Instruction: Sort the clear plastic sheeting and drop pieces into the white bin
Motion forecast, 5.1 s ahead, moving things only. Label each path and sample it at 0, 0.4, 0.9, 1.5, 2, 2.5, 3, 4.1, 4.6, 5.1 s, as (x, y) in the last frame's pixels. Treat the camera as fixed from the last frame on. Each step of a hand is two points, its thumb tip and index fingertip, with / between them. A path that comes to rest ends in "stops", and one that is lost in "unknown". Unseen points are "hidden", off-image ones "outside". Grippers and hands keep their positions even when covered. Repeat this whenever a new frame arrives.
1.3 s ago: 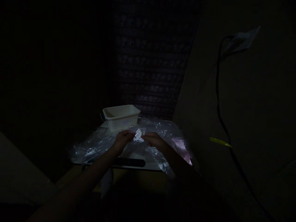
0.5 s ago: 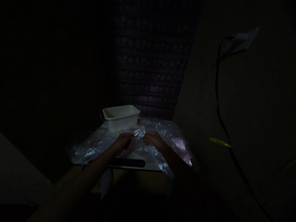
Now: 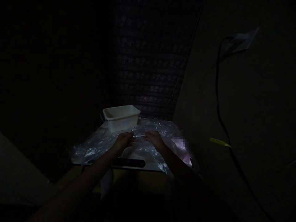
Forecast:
left hand: (135, 133)/(135, 136) (137, 133)/(136, 138) (135, 133)/(136, 132) (139, 141)/(138, 138) (136, 134)/(137, 134) (137, 134)/(136, 139) (134, 132)/(134, 136) (137, 135)/(136, 136) (134, 131)/(135, 135) (135, 129)/(135, 137)
right hand: (145, 133)/(144, 136) (144, 133)/(143, 134) (141, 138)/(143, 142) (141, 143)/(144, 146) (142, 134)/(142, 137) (144, 132)/(144, 136) (140, 138)/(143, 143) (151, 128)/(149, 135) (148, 127)/(148, 134) (147, 128)/(144, 136)

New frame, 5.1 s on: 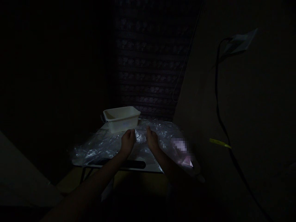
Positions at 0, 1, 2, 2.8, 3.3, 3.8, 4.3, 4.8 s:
small folded clear plastic piece: (141, 136) (141, 134) (136, 133) (135, 134) (137, 135) (135, 135) (122, 119) (119, 126)
left hand: (135, 130)/(135, 138) (133, 130)/(135, 136) (128, 129)/(131, 135) (136, 133)/(136, 132) (117, 124)/(114, 124) unknown
right hand: (147, 129)/(144, 137) (148, 128)/(146, 131) (141, 134)/(142, 135) (139, 136)/(139, 137) (142, 133)/(142, 134) (139, 135)/(139, 137) (128, 120)/(126, 121) (119, 128)/(119, 128)

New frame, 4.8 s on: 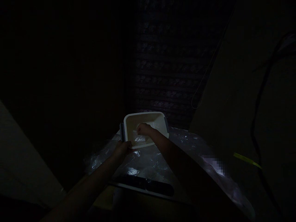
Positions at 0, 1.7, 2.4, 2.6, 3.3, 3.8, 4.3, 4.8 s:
large clear plastic sheet: (149, 162) (149, 162) (153, 156) (154, 155) (160, 150) (158, 155) (159, 153) (161, 150)
left hand: (132, 145)/(133, 142) (133, 128)/(132, 128) (153, 141)/(153, 141) (153, 139)/(153, 138) (160, 118)/(158, 120) (158, 126)/(158, 127) (159, 121)/(158, 125) (160, 117)/(158, 119)
right hand: (138, 135)/(138, 135) (169, 141)/(165, 138) (164, 139)/(161, 139) (171, 135)/(167, 135) (186, 126)/(183, 126) (176, 136)/(173, 136) (178, 133)/(176, 132) (190, 126)/(187, 126)

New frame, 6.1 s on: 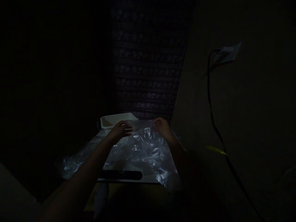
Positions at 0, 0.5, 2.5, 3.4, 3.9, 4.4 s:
large clear plastic sheet: (135, 147) (134, 152) (129, 150) stops
left hand: (130, 125)/(128, 125) (126, 141)/(126, 142) (149, 169)/(149, 156) (141, 185)/(151, 170) (137, 185)/(147, 178) (137, 184)/(145, 174)
right hand: (155, 121)/(153, 122) (156, 139)/(151, 137) (152, 142)/(152, 136) (146, 135)/(146, 131) (145, 133)/(142, 130) (149, 133)/(149, 134)

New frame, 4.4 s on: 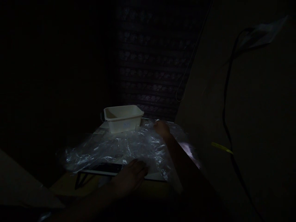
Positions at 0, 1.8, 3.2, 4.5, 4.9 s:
left hand: (143, 180)/(151, 170) (148, 179)/(152, 172) (137, 163)/(138, 156) (145, 193)/(154, 173) (145, 197)/(155, 175)
right hand: (155, 127)/(154, 128) (157, 137)/(159, 139) (146, 130)/(145, 131) (147, 144)/(149, 147) (146, 142)/(149, 146)

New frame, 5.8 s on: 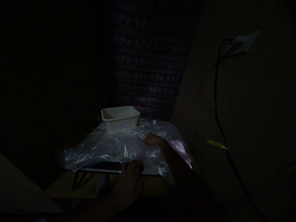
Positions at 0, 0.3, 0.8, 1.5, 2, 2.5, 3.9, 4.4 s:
left hand: (142, 180)/(144, 166) (143, 185)/(148, 167) (143, 187)/(149, 170) (141, 185)/(147, 168) (140, 189)/(150, 172) (139, 192)/(150, 172) (147, 191)/(153, 171) (148, 192)/(154, 172)

